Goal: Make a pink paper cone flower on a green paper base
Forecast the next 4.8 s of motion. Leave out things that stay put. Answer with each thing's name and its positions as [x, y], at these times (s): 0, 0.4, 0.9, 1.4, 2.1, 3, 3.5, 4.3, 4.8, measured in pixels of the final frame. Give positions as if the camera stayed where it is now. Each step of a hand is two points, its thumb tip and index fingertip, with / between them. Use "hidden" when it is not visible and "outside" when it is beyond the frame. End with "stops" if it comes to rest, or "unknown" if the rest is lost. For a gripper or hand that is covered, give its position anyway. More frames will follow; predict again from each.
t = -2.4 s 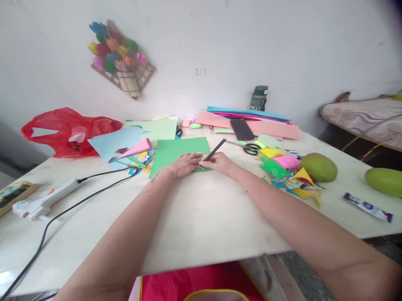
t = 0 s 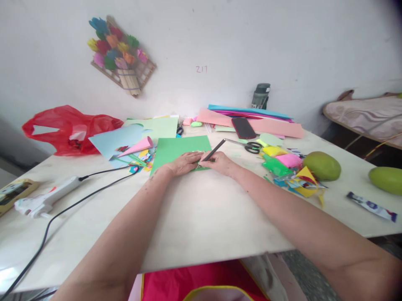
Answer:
black pencil: [212, 153] [213, 153] [214, 151] [215, 150] [215, 149] [220, 144] [218, 145] [216, 143] [211, 144]
left hand: [198, 165]/[208, 156] [198, 165]/[207, 158] [198, 165]/[207, 158] [198, 164]/[206, 157] [198, 164]/[205, 157] [197, 165]/[205, 157] [196, 165]/[203, 151] [191, 165]/[197, 154] [192, 165]/[197, 154]
right hand: [200, 164]/[200, 164] [201, 163]/[201, 164] [202, 162]/[202, 163] [203, 161]/[203, 163] [204, 160]/[204, 162] [207, 155]/[207, 157] [202, 144]/[203, 147] [202, 146]/[203, 150] [196, 148]/[197, 153]

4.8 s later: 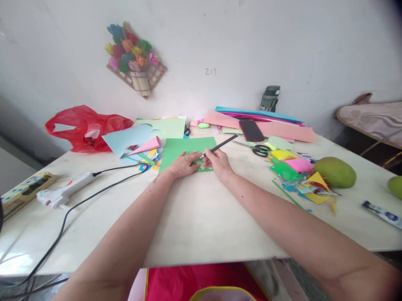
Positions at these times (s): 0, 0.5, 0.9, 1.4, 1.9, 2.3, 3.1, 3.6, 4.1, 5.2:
black pencil: [220, 145] [214, 147] [216, 146] [211, 149] [212, 149] [210, 150] [209, 151] [208, 151] [210, 150] [212, 149]
right hand: [205, 148]/[205, 153] [200, 154]/[200, 157] [202, 152]/[202, 156] [199, 157]/[198, 160] [200, 157]/[199, 160] [199, 158]/[198, 161] [197, 159]/[197, 161] [197, 159]/[197, 161] [198, 159]/[198, 161] [201, 159]/[201, 162]

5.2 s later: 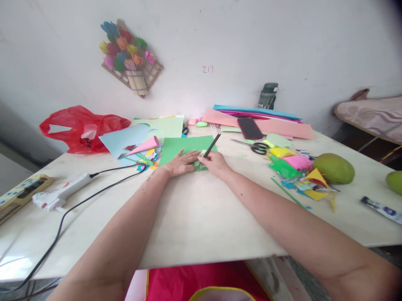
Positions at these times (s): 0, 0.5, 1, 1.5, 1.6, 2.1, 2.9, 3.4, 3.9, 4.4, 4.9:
right hand: [199, 158]/[199, 161] [199, 158]/[199, 161] [199, 158]/[200, 161] [200, 158]/[200, 162] [200, 158]/[200, 161] [196, 154]/[197, 157] [198, 145]/[198, 150] [194, 152]/[195, 154] [196, 151]/[196, 154] [193, 154]/[194, 156] [191, 156]/[192, 157]

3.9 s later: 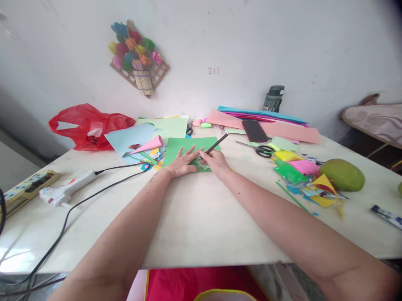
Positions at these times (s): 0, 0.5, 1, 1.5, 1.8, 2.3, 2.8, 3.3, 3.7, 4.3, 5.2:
left hand: [197, 168]/[204, 150] [193, 167]/[199, 158] [193, 167]/[197, 159] unknown

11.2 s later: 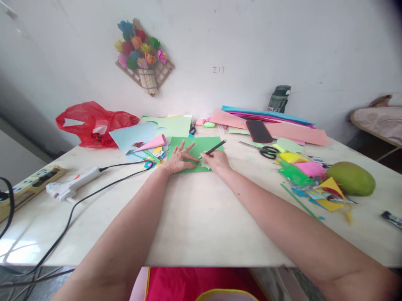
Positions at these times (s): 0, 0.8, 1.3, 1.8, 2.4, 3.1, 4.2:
black pencil: [212, 150] [227, 145] [219, 132] [212, 140] [210, 141] [211, 140] [211, 136]
right hand: [201, 154]/[202, 156] [211, 144]/[211, 147] [204, 139]/[205, 143] [201, 148]/[201, 151] [200, 149]/[200, 152] [201, 148]/[201, 151] [201, 145]/[202, 149]

